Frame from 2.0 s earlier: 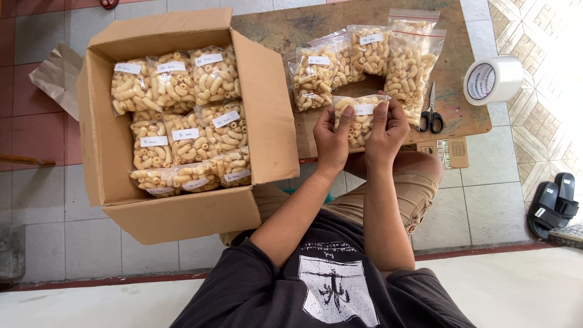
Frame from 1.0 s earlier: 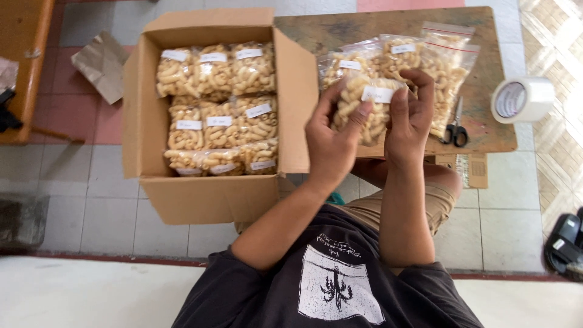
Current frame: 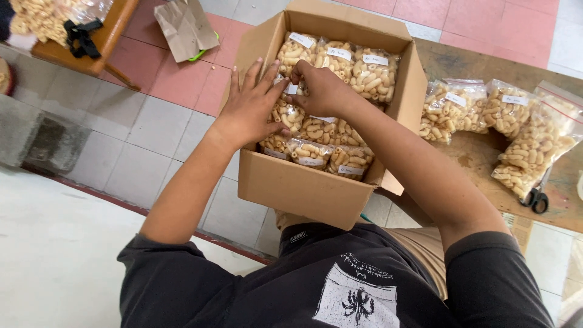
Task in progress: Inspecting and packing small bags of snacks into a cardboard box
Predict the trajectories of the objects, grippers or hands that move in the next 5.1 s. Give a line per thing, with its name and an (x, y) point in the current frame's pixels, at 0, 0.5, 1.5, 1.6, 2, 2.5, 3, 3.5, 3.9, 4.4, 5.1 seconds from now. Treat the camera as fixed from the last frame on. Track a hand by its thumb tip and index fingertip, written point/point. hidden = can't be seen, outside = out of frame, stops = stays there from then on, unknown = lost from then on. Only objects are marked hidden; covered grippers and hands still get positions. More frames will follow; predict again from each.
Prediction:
small labelled bag of macaroni snacks: (286, 108) (288, 104) (273, 102) stops
small labelled bag of macaroni snacks: (448, 108) (448, 108) (448, 108) (448, 108) (448, 108) (454, 112) (479, 127) (468, 155) (479, 163) (483, 173) (473, 176)
left hand: (284, 129)/(286, 79) (283, 124)/(280, 75) (339, 129)/(333, 70) (375, 133)/(373, 74) (528, 188)/(520, 129) (467, 162)/(470, 130) (469, 160)/(449, 134) (479, 161)/(438, 141) (479, 162)/(465, 153) (480, 170)/(473, 172) (485, 174)/(481, 176)
right hand: (288, 101)/(295, 84) (292, 122)/(300, 93) (341, 106)/(345, 79) (380, 102)/(387, 77) (545, 119)/(555, 102) (467, 122)/(485, 121) (475, 145)/(508, 133) (468, 177)/(475, 174) (484, 188)/(513, 165) (492, 175)/(496, 174) (490, 176)/(496, 173)

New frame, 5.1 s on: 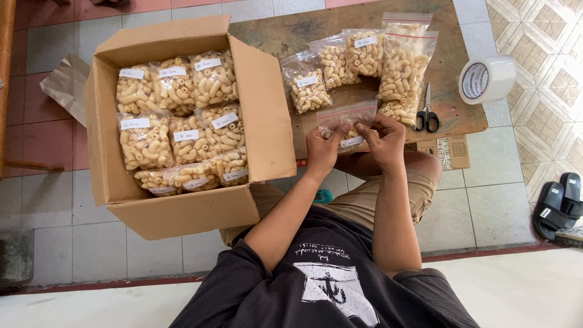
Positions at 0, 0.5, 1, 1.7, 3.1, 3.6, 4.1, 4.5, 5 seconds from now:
small labelled bag of macaroni snacks: (348, 128) (352, 125) (346, 143) (352, 130) (349, 118) (345, 106) (235, 107) (182, 136) (183, 138)
left hand: (350, 124)/(349, 127) (349, 123)/(346, 122) (332, 121)/(337, 116) (355, 129)/(339, 120) (343, 113)/(334, 107) (338, 103)/(324, 91) (215, 114)/(173, 76) (159, 159)/(142, 128) (171, 153)/(152, 123)
right hand: (355, 124)/(359, 119) (381, 117)/(394, 111) (349, 138)/(347, 126) (358, 121)/(373, 99) (372, 101)/(364, 106) (372, 89)/(376, 83) (233, 116)/(242, 79) (171, 135)/(170, 110) (163, 136)/(156, 104)

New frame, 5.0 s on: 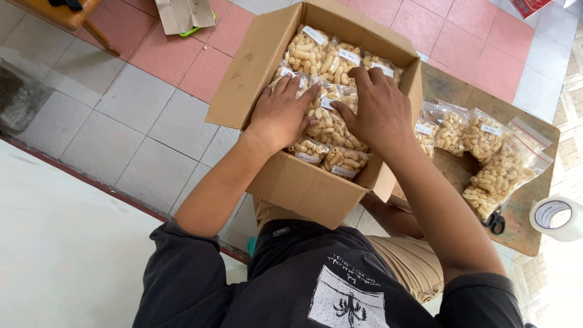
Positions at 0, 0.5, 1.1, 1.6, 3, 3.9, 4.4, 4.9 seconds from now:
small labelled bag of macaroni snacks: (424, 134) (424, 134) (424, 134) (425, 130) (435, 184) (443, 192) (433, 206) (431, 194)
left hand: (315, 120)/(317, 87) (310, 123)/(325, 90) (319, 124)/(332, 89) (452, 168)/(466, 137) (456, 183)/(452, 184) (471, 202)/(461, 178) (471, 204)/(464, 174) (475, 198)/(453, 164)
right hand: (339, 107)/(353, 78) (331, 131)/(334, 97) (335, 131)/(340, 100) (468, 133)/(474, 129) (466, 188)/(467, 189) (511, 195)/(518, 206) (492, 202)/(483, 196) (460, 205)/(478, 193)

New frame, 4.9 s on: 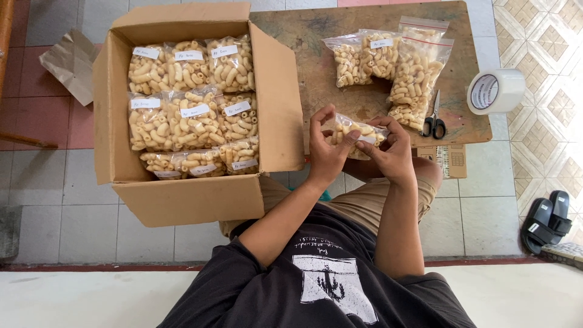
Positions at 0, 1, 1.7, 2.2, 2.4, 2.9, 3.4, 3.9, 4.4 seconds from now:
small labelled bag of macaroni snacks: (357, 137) (367, 127) (349, 116) (236, 99) (230, 108) (227, 109) (233, 113) (237, 115) (231, 116)
left hand: (358, 132)/(331, 108) (370, 126)/(356, 118) (345, 116)/(329, 101) (199, 98)/(169, 70) (200, 130)/(181, 97) (194, 143)/(192, 84) (221, 145)/(203, 95) (215, 140)/(219, 96) (304, 122)/(289, 73)
right hand: (358, 142)/(372, 121) (391, 116)/(386, 115) (370, 104)/(371, 99) (232, 95)/(236, 71) (212, 98)/(218, 79) (223, 128)/(210, 91) (235, 131)/(219, 97) (247, 126)/(233, 100) (308, 94)/(304, 70)

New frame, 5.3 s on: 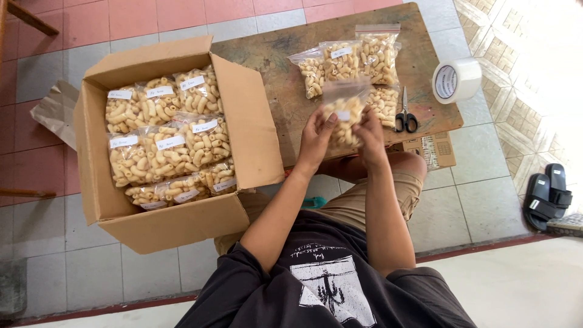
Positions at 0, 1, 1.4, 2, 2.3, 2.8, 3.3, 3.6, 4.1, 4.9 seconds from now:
small labelled bag of macaroni snacks: (345, 113) (337, 128) (335, 133) (333, 137) (333, 136) (338, 133) (340, 140) (336, 142) (334, 145) (340, 130)
left hand: (339, 113)/(327, 107) (325, 129)/(328, 118) (325, 130)/(327, 126) (330, 134)/(326, 134) (328, 131)/(328, 132) (337, 136)/(311, 124) (345, 142)/(319, 121) (342, 141)/(308, 115) (318, 126)/(304, 130) (334, 129)/(318, 119)
right hand: (353, 127)/(354, 106) (341, 122)/(341, 112) (335, 134)/(339, 130) (342, 127)/(343, 134) (340, 126)/(344, 131) (349, 120)/(365, 107) (340, 124)/(335, 125) (350, 125)/(340, 128) (322, 151)/(331, 120) (358, 113)/(358, 107)

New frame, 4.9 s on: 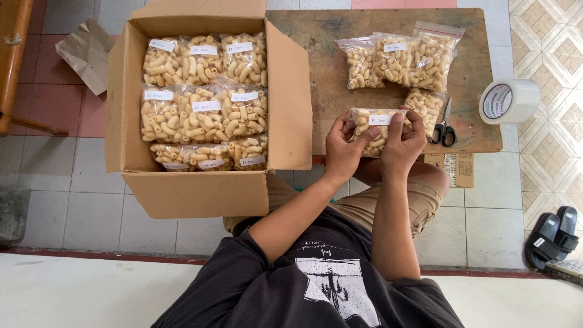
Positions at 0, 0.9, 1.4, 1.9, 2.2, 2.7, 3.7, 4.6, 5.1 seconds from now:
small labelled bag of macaroni snacks: (377, 130) (316, 115) (161, 121) (140, 137) (154, 152) (164, 156) (175, 155) (164, 151) (164, 151)
left hand: (379, 128)/(361, 114) (318, 139)/(298, 94) (147, 129)/(112, 80) (131, 156)/(110, 113) (135, 160)/(137, 131) (147, 152)/(155, 142) (153, 143)/(155, 150) (378, 56)/(376, 58) (418, 110)/(419, 100)
right hand: (404, 116)/(404, 110) (338, 133)/(349, 81) (179, 132)/(170, 106) (153, 153)/(146, 118) (145, 160)/(162, 135) (164, 153)/(167, 131) (181, 141)/(179, 134) (383, 52)/(384, 52) (432, 100)/(446, 86)

